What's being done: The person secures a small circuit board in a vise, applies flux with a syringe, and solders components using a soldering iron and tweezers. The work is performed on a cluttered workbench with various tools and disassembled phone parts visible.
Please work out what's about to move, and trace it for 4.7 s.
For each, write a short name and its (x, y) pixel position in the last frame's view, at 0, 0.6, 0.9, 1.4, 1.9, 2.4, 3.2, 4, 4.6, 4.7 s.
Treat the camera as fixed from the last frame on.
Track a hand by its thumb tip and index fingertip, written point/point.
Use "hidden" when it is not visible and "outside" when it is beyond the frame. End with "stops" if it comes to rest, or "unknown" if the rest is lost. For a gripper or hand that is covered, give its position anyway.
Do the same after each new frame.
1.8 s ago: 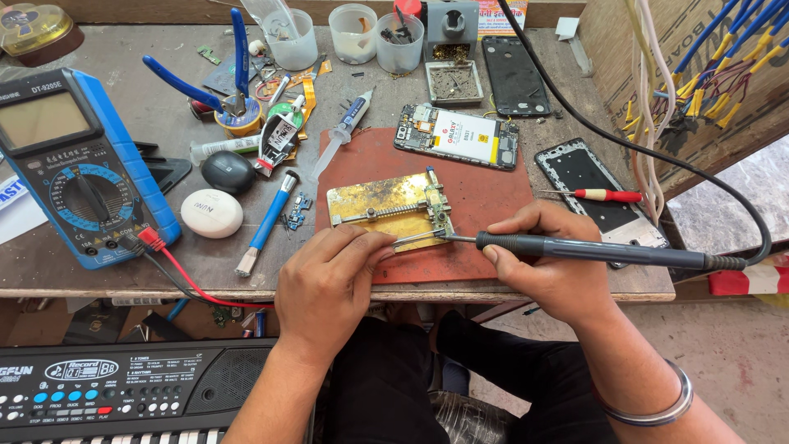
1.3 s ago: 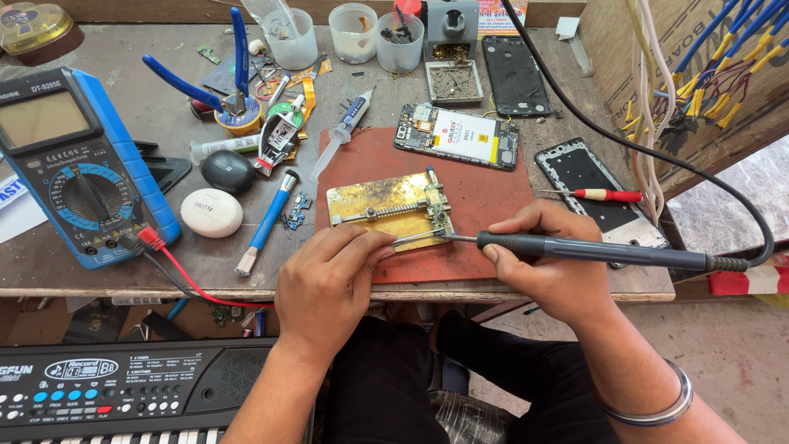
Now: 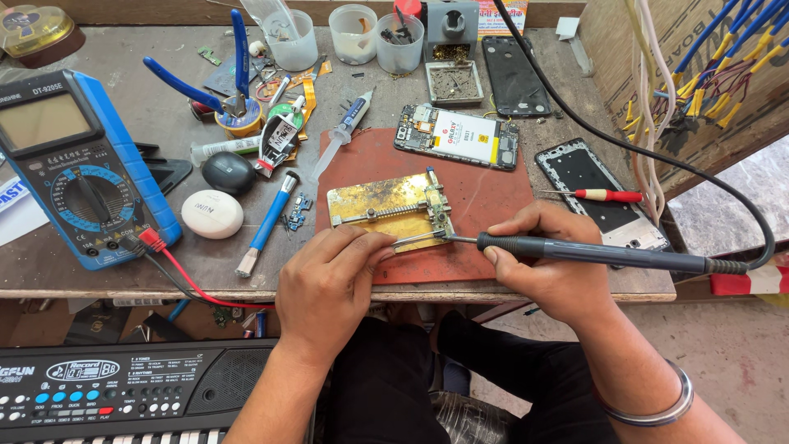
dark grey soldering iron: (592, 253) (598, 248) (596, 247) (597, 245) (609, 239) (606, 233) (602, 225) stops
metal tweezers: (399, 243) (399, 242) (399, 242) (399, 243) (399, 242) (387, 248) (364, 194) (375, 234) (364, 254) (354, 276)
brass vise with small circuit board: (388, 212) (388, 212) (388, 212) (388, 212) (388, 212) (388, 212) (395, 215) (402, 228) (413, 247) (413, 247)
left hand: (387, 250)/(386, 237) (387, 250)/(386, 238) (387, 250)/(385, 238) (386, 251)/(385, 239) (386, 254)/(386, 239) (383, 254)/(384, 241) (366, 222)/(341, 202) (383, 246)/(353, 257) (402, 303)/(341, 282) (390, 325)/(347, 287)
right hand: (492, 250)/(500, 239) (497, 246)/(502, 235) (496, 247)/(502, 235) (497, 246)/(503, 234) (512, 230)/(517, 218) (514, 222)/(520, 209) (518, 215)/(521, 202) stops

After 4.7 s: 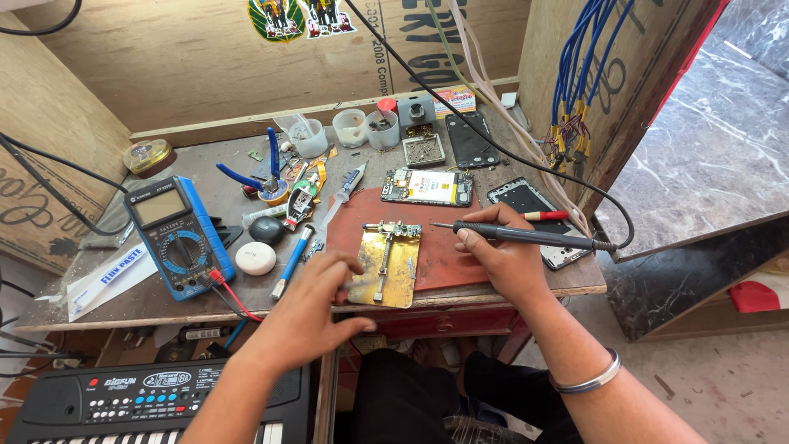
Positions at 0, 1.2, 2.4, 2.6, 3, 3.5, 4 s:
metal tweezers: (345, 286) (420, 304) (433, 236) (354, 205) (330, 236) (312, 212) (337, 199)
brass vise with small circuit board: (385, 264) (413, 252) (420, 260) (410, 265) stops
left hand: (373, 321)/(340, 294) (407, 285)/(414, 280) (430, 247)/(404, 247) (369, 215)/(341, 231) (315, 244)/(316, 238) (307, 220)/(302, 213) (323, 184)/(328, 181)
right hand: (464, 233)/(468, 224) (471, 226)/(476, 219) (479, 223)/(483, 215) (478, 223)/(482, 215) (476, 226)/(482, 218) stops

